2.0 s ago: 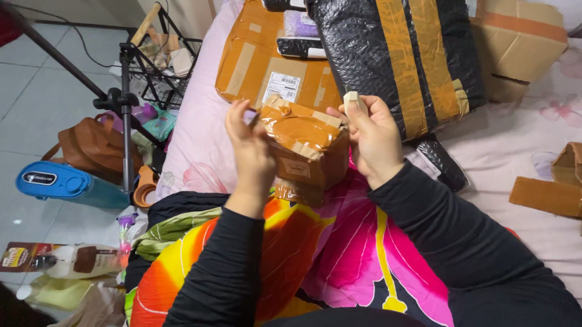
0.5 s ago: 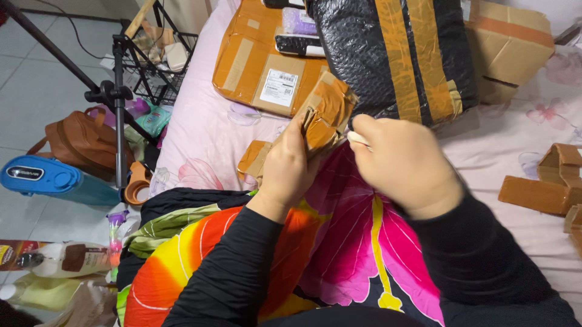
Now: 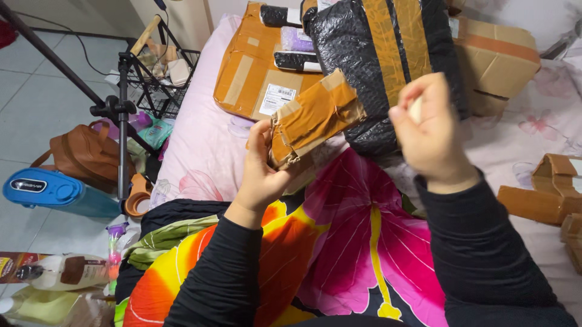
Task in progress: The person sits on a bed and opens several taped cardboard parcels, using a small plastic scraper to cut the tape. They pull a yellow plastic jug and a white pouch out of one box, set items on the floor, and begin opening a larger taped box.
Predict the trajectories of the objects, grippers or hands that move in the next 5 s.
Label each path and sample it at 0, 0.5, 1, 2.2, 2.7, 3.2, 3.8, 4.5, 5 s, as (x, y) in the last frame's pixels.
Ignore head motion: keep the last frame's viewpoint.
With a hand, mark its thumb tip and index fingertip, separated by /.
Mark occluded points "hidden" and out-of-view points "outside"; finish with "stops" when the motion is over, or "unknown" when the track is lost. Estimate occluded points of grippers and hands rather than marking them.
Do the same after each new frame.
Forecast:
small taped cardboard box: (314, 125) (308, 155) (311, 159) (308, 151) (309, 157) (310, 164) (307, 138) (312, 101) (288, 108)
small cream plastic cutter: (416, 110) hidden hidden hidden hidden hidden (386, 123) hidden hidden
left hand: (302, 164)/(280, 120) (279, 171)/(283, 132) (287, 177)/(287, 139) (278, 160)/(277, 128) (289, 169)/(282, 124) (311, 215)/(297, 169) (278, 147)/(256, 131) (288, 155)/(292, 147) (293, 168)/(313, 158)
right hand: (396, 106)/(405, 96) (339, 147)/(336, 122) (345, 134)/(337, 129) (350, 166)/(336, 164) (338, 191)/(318, 169) (336, 193)/(343, 190) (362, 126)/(377, 100) (346, 131)/(359, 103) (313, 166)/(327, 146)

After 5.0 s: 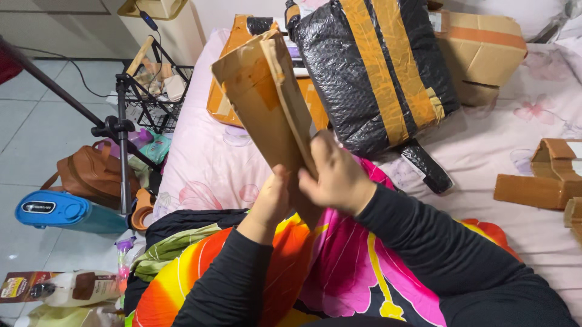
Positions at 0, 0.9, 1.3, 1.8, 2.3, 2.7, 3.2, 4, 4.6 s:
small taped cardboard box: (273, 114) (260, 156) (292, 174) (320, 197) (330, 190) (322, 168) (287, 143) (396, 129) outside
left hand: (282, 170)/(303, 159) (239, 145)/(206, 128) (301, 185)/(267, 163) (286, 170)/(272, 174) (259, 151)/(259, 148) (136, 138)/(144, 134) outside/(8, 176) (296, 179)/(292, 156) (539, 247)/(534, 212)
right hand: (301, 168)/(312, 146) (311, 190)/(314, 184) (334, 189)/(330, 182) (348, 208)/(350, 199) (358, 201)/(357, 194) (359, 187)/(356, 180) (327, 174)/(319, 167) (432, 179)/(417, 171) outside

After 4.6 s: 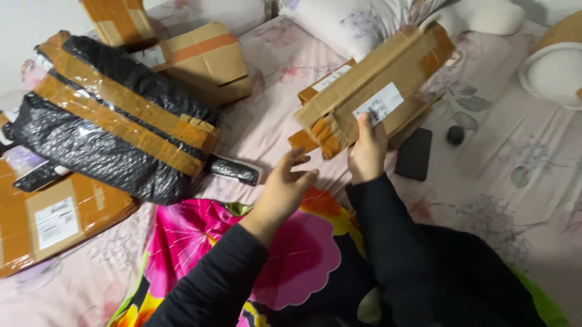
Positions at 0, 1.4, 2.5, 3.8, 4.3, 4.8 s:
small taped cardboard box: (375, 89) (352, 129) stops
small cream plastic cutter: hidden hidden hidden hidden (193, 112) (244, 81)
large black plastic parcel with tape stripes: (118, 118) (118, 118) (118, 118) (214, 52) (150, 63) (188, 57)
left hand: (314, 173)/(302, 150) (191, 203)/(188, 195) (69, 257)/(65, 252) (104, 251)/(107, 245) (118, 245)/(121, 242) (114, 246)/(118, 244)
right hand: (364, 110)/(359, 100) (221, 151)/(216, 136) (121, 115)/(120, 95) (269, 35)/(259, 19) (184, 65)/(182, 70) (256, 40)/(245, 44)

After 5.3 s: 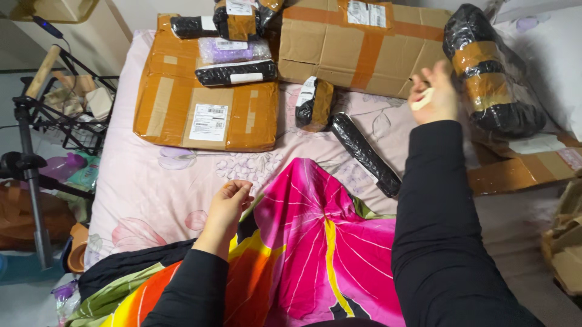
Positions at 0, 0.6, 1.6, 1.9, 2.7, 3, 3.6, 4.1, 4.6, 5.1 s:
small cream plastic cutter: (422, 100) (430, 108) (448, 137) (458, 132) hidden hidden hidden hidden hidden (341, 130)
long cardboard box with orange tape: (362, 47) (350, 37) (354, 34) (364, 22) (182, 122) (177, 165) (182, 182) (173, 175) (174, 160) (150, 166)
left hand: (253, 178)/(255, 178) (247, 182)/(247, 179) (287, 19)/(266, 2) (294, 9)/(288, 10) (23, 160)/(16, 161) (47, 190)/(53, 201) (97, 179)/(46, 168) (65, 164)/(13, 170) (55, 164)/(64, 173) (38, 194)/outside
right hand: (449, 48)/(426, 58) (428, 63)/(436, 65) (437, 102)/(437, 106) (454, 98)/(454, 95) (328, 123)/(341, 134) (299, 151)/(295, 149) (320, 128)/(314, 125) (314, 110)/(320, 119) (321, 153)/(319, 132) (326, 122)/(319, 102)

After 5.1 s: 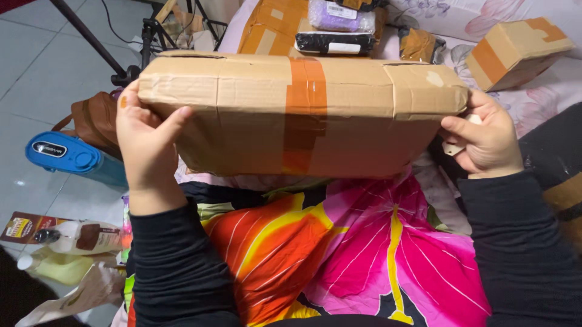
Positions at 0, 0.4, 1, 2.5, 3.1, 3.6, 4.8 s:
small cream plastic cutter: (462, 134) (435, 162) (475, 139) (391, 26) (303, 84) (400, 80) hidden
long cardboard box with orange tape: (305, 114) (304, 116) (319, 124) (290, 74) (303, 74) (306, 75) (297, 134)
left hand: (188, 111)/(159, 76) (206, 91)/(178, 81) (213, 91)/(172, 74) (212, 90)/(203, 69) (200, 84)/(179, 77) (206, 93)/(196, 75) (182, 103)/(180, 86)
right hand: (448, 122)/(446, 100) (420, 123)/(415, 136) (448, 138)/(463, 113) (382, 28)/(385, 8) (289, 93)/(296, 82) (396, 84)/(398, 85) (403, 120)/(401, 116)

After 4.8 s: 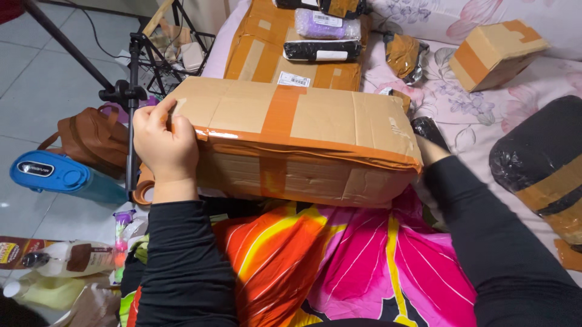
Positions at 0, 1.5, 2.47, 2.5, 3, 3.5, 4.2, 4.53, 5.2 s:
small cream plastic cutter: hidden (451, 81) (300, 139) (297, 139) (301, 146) (343, 148) (316, 160) (323, 162) hidden
long cardboard box with orange tape: (291, 141) (311, 130) (331, 124) (331, 124) (324, 125) (325, 129) (321, 131) (323, 131) (326, 135)
left hand: (176, 116)/(173, 99) (213, 113)/(194, 99) (247, 113)/(218, 98) (247, 114)/(218, 98) (269, 136)/(216, 98) (269, 135)/(217, 104) (269, 134)/(219, 104) (266, 137)/(218, 105) (219, 120)/(232, 118)
right hand: (392, 122)/(390, 119) (468, 84)/(455, 74) (305, 145)/(302, 134) (303, 144)/(299, 133) (316, 151)/(305, 135) (357, 154)/(349, 141) (328, 165)/(319, 154) (342, 164)/(331, 150) (431, 102)/(418, 105)

